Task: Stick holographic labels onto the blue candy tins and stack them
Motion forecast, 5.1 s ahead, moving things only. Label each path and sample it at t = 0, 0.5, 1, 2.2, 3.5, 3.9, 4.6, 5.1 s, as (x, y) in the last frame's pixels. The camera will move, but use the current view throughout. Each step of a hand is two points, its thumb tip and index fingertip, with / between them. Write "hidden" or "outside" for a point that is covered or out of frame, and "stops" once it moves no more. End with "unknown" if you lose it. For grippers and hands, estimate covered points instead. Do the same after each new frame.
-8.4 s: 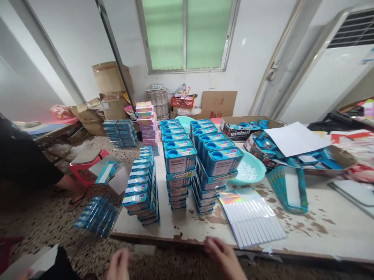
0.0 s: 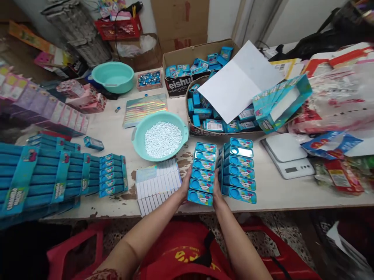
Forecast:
display tray of blue candy tins: (194, 176) (202, 172) stops
holographic label sheet: (158, 187) (161, 188) (159, 201) (160, 201) (152, 198) stops
small holographic label: hidden hidden hidden hidden (186, 198) (193, 196) (197, 196) (197, 196)

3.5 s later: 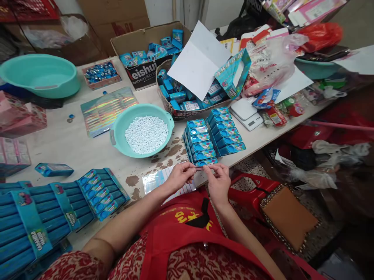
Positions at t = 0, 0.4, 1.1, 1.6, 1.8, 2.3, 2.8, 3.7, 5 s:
small holographic label: hidden hidden hidden hidden hidden (162, 179) (196, 155) (196, 155) hidden
left hand: (199, 170)/(195, 172) (200, 166)/(196, 164) (178, 174)/(177, 171) (155, 176)/(157, 177) (154, 177)/(156, 178) (162, 173)/(164, 168) (194, 158)/(193, 155) (162, 171)/(160, 170) (179, 159)/(179, 163)
right hand: (206, 167)/(207, 168) (209, 163)/(210, 163) (219, 165)/(222, 161) (161, 180)/(158, 171) (161, 184)/(157, 177) (168, 176)/(170, 180) (204, 153)/(205, 154) (200, 165)/(204, 157) (188, 156)/(188, 159)

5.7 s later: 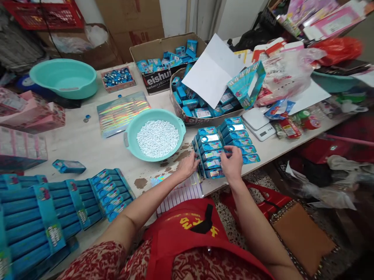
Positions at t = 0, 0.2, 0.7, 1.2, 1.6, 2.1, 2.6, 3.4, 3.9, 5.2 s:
small holographic label: hidden hidden hidden (170, 184) (194, 159) (210, 145) (209, 146) (211, 148) (211, 148) hidden
left hand: (196, 160)/(195, 158) (169, 172)/(168, 172) (156, 181)/(156, 184) (159, 174)/(161, 173) (192, 159)/(190, 162) (199, 149)/(200, 146) (203, 160)/(199, 151) (156, 182)/(155, 183) (154, 179)/(153, 182) (196, 145)/(199, 141)
right hand: (224, 153)/(224, 149) (212, 167)/(212, 163) (162, 189)/(159, 179) (171, 181)/(172, 184) (200, 157)/(201, 159) (213, 144)/(219, 141) (216, 144)/(219, 142) (162, 185)/(156, 179) (160, 186)/(160, 188) (212, 136)/(218, 135)

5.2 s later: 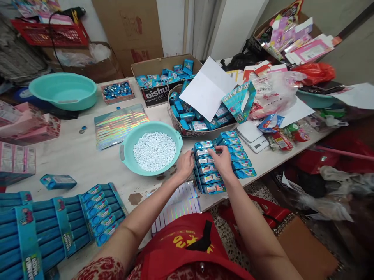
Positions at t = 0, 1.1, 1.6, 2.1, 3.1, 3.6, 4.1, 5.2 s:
display tray of blue candy tins: (208, 167) (208, 167) (208, 167) (208, 167) (208, 167) (210, 165) (254, 156) (254, 152)
holographic label sheet: (175, 206) (174, 208) (164, 210) (176, 201) (176, 201) (176, 201) (176, 201) (177, 221)
small holographic label: hidden (148, 200) (157, 197) (198, 150) (204, 144) hidden hidden hidden
left hand: (194, 158)/(197, 153) (147, 201)/(148, 194) (155, 186)/(158, 184) (192, 151)/(194, 147) (193, 167)/(189, 155) (200, 159)/(195, 150) (248, 145)/(230, 134) (155, 211)/(159, 212)
right hand: (209, 149)/(215, 148) (152, 206)/(149, 201) (162, 192)/(166, 195) (202, 147)/(203, 149) (218, 151)/(217, 147) (227, 165)/(212, 161) (274, 163)/(256, 155) (202, 199)/(198, 205)

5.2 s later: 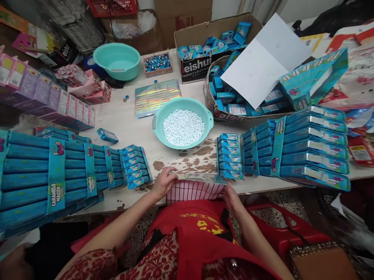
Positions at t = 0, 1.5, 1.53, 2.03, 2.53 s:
holographic label sheet: (195, 189) (199, 182) (198, 181) (192, 179) (183, 176)
left hand: (174, 178)/(177, 180) (206, 168)/(198, 169) (205, 167)/(197, 169) (196, 165)/(190, 168) (179, 160)/(179, 161)
right hand: (222, 182)/(215, 187) (228, 165)/(227, 172) (228, 165)/(227, 172) (201, 162)/(203, 166) (201, 160)/(203, 166)

